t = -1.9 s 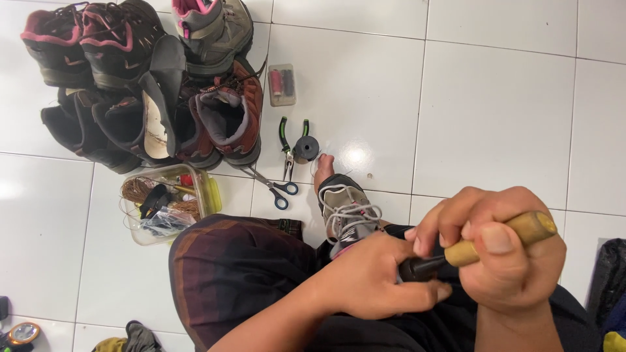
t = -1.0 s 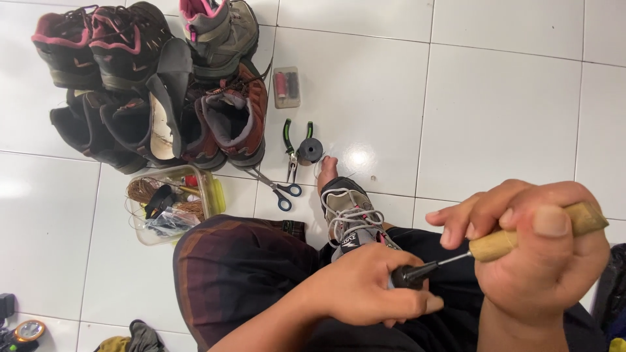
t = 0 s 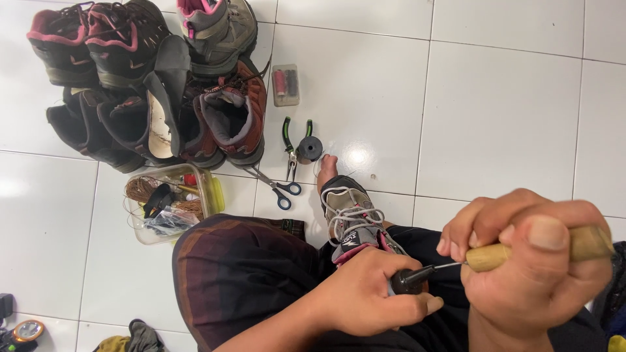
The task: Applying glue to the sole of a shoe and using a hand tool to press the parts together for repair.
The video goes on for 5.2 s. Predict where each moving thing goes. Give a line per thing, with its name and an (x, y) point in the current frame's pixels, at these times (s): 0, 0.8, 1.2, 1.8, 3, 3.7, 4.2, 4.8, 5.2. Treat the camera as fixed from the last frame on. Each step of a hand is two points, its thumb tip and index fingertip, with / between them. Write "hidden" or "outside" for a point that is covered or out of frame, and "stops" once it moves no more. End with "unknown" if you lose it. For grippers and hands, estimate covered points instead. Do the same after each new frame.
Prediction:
wooden-handled awl: (518, 252) (595, 275) (469, 206) (415, 177) (391, 188) stops
clear plastic glue bottle: (391, 286) (378, 317) (363, 288) (329, 247) (392, 246) (438, 204) (403, 209) (397, 220) (395, 222)
black nozzle cap: (409, 280) (402, 315) (381, 286) (336, 243) (371, 216) (393, 187) (361, 210) stops
grey hiking shoe with pink lining: (357, 230) (357, 230) (357, 230) (357, 230) (359, 267) (351, 262) stops
left hand: (435, 304)/(397, 304) (414, 340)/(392, 335) (404, 311)/(365, 301) (349, 256)/(355, 249) (358, 201)/(335, 186) (338, 213)/(325, 191) stops
right hand: (542, 215)/(517, 241) (523, 282)/(584, 263) unknown

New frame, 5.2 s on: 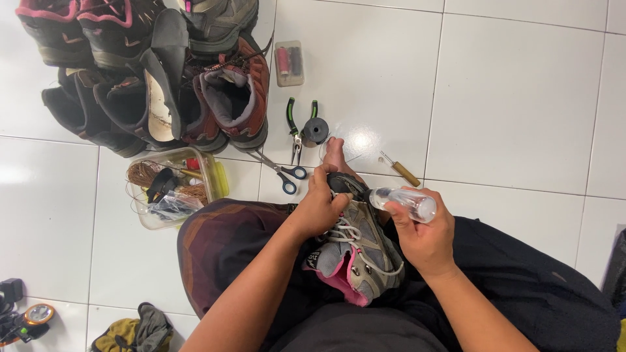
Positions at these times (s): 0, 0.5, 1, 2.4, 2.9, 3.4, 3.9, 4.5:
clear plastic glue bottle: (406, 203) (405, 197) (410, 205) (415, 198) (404, 195) (401, 191) (444, 186) (414, 207)
black nozzle cap: (367, 196) (367, 194) (372, 197) (373, 195) (365, 192) (362, 191) (403, 190) (413, 224)
grey hiking shoe with pink lining: (358, 244) (357, 245) (357, 245) (359, 247) (359, 246) (360, 245) (374, 240) (390, 264)
left hand: (346, 193)/(333, 170) (348, 193)/(333, 171) (348, 193)/(334, 171) (347, 197)/(338, 176) (348, 193)/(335, 173) (348, 192)/(334, 171) (353, 194)/(331, 184) (422, 234)/(442, 208)
right hand: (385, 202)/(409, 196) (372, 202)/(393, 186) (383, 194)/(399, 200) (387, 189)/(403, 198) (378, 188)/(395, 194) (377, 187)/(393, 191) (443, 178)/(439, 172) (437, 181)/(392, 182)

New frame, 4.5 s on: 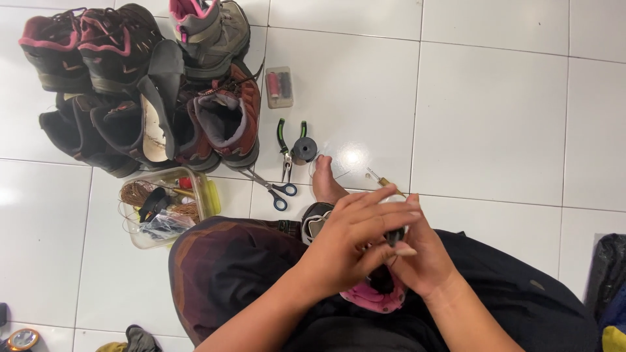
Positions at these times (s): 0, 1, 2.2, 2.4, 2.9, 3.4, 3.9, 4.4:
clear plastic glue bottle: (396, 220) (451, 189) (401, 179) (394, 185) (395, 187) (400, 187) (392, 185) (393, 186)
black nozzle cap: (394, 236) (415, 212) (371, 204) (369, 206) (369, 207) (374, 208) hidden hidden
grey hiking shoe with pink lining: (367, 279) (367, 279) (372, 267) stops
left hand: (401, 244)/(417, 219) (364, 224)/(350, 179) (353, 214)/(345, 197) stops
right hand: (416, 195)/(375, 197) (469, 172)/(451, 170) (431, 146)/(391, 169) (422, 156)/(383, 178) (420, 159)/(385, 181) (425, 160)/(390, 182) (414, 159)/(382, 183) (415, 159)/(384, 182)

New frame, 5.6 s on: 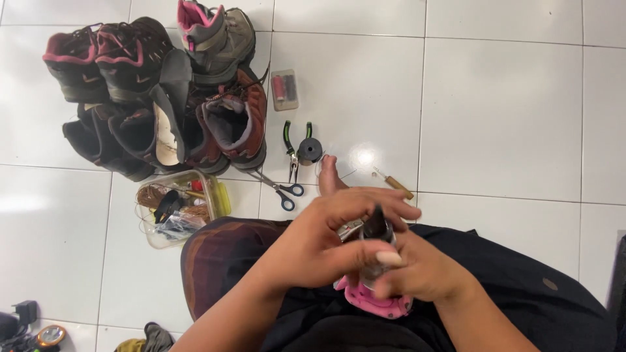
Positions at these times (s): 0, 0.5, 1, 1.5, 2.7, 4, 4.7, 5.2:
clear plastic glue bottle: (377, 256) (372, 244) (398, 223) (382, 226) (383, 226) (390, 225) (389, 225) (383, 223)
black nozzle cap: (377, 225) (365, 239) (399, 202) (376, 213) (362, 209) (365, 207) (371, 203) (366, 198)
left hand: (389, 250)/(398, 231) (408, 239)/(422, 244) (387, 217)/(413, 183) (371, 217)/(392, 188) (354, 191)/(356, 201) (366, 204)/(353, 194) (369, 205)/(374, 190) (364, 207)/(370, 184)
right hand: (381, 292)/(350, 280) (343, 261)/(317, 211) (345, 240)/(335, 198) (348, 230)/(348, 198) (351, 233)/(364, 219) (355, 230)/(369, 214) (354, 229)/(371, 222) (352, 233)/(372, 233)

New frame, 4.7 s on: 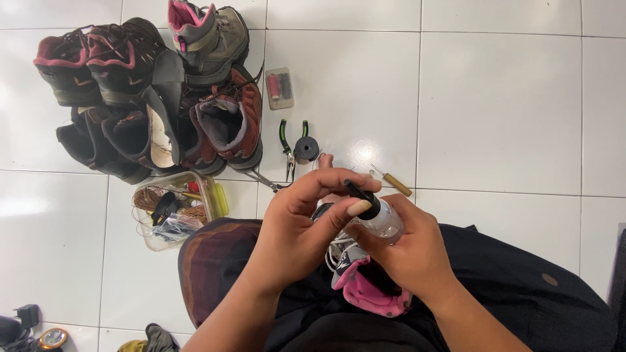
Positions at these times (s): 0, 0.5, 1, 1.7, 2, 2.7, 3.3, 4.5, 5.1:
wooden-handled awl: (394, 182) (394, 182) (394, 182) (394, 182) (394, 182) (394, 182) hidden (442, 205) (433, 211)
clear plastic glue bottle: (385, 223) (379, 220) (379, 226) (374, 228) (374, 227) (371, 221) (338, 192) (340, 227) (342, 228)
black nozzle cap: (364, 201) (359, 196) (362, 201) (362, 195) (361, 191) (351, 187) (310, 180) (355, 224) (358, 225)
left hand: (362, 204)/(366, 189) (357, 206)/(363, 182) (357, 209)/(377, 185) (356, 201)/(376, 188) (357, 197)/(371, 181) (370, 201)/(378, 186) (346, 188)/(350, 177) (369, 230)/(362, 217) (372, 231)/(367, 220)
right hand: (350, 227)/(367, 220) (348, 231)/(368, 231) (350, 241)/(353, 225) (348, 245)/(356, 245) (349, 239)/(353, 238) (357, 232)/(353, 216) (372, 194)/(367, 167) (451, 193)/(454, 195) (436, 204)/(442, 204)

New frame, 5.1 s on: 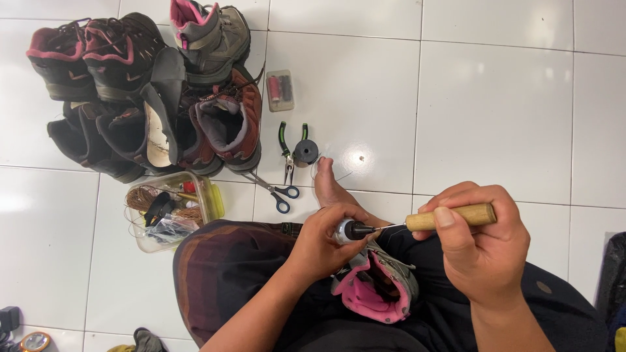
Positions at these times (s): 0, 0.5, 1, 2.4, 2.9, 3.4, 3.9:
wooden-handled awl: (440, 219) (444, 215) (429, 204) (515, 205) (549, 193) (475, 289) (461, 276)
clear plastic glue bottle: (342, 233) (346, 232) (358, 231) (379, 251) (326, 259) (340, 271) (343, 270)
black nozzle cap: (359, 230) (365, 227) (377, 224) (400, 242) (342, 257) (359, 275) (365, 271)
left hand: (372, 237)/(368, 225) (360, 241)/(370, 219) (378, 237)/(380, 218) (390, 259)/(392, 244) (356, 264)/(349, 258) (362, 276)/(366, 271) (364, 277)/(369, 263)
right hand: (440, 211)/(446, 211) (441, 203)/(450, 207) (433, 193)/(433, 195) (615, 167)/(547, 202) (434, 180)/(425, 178) (522, 301)/(481, 276) (488, 273)/(467, 261)

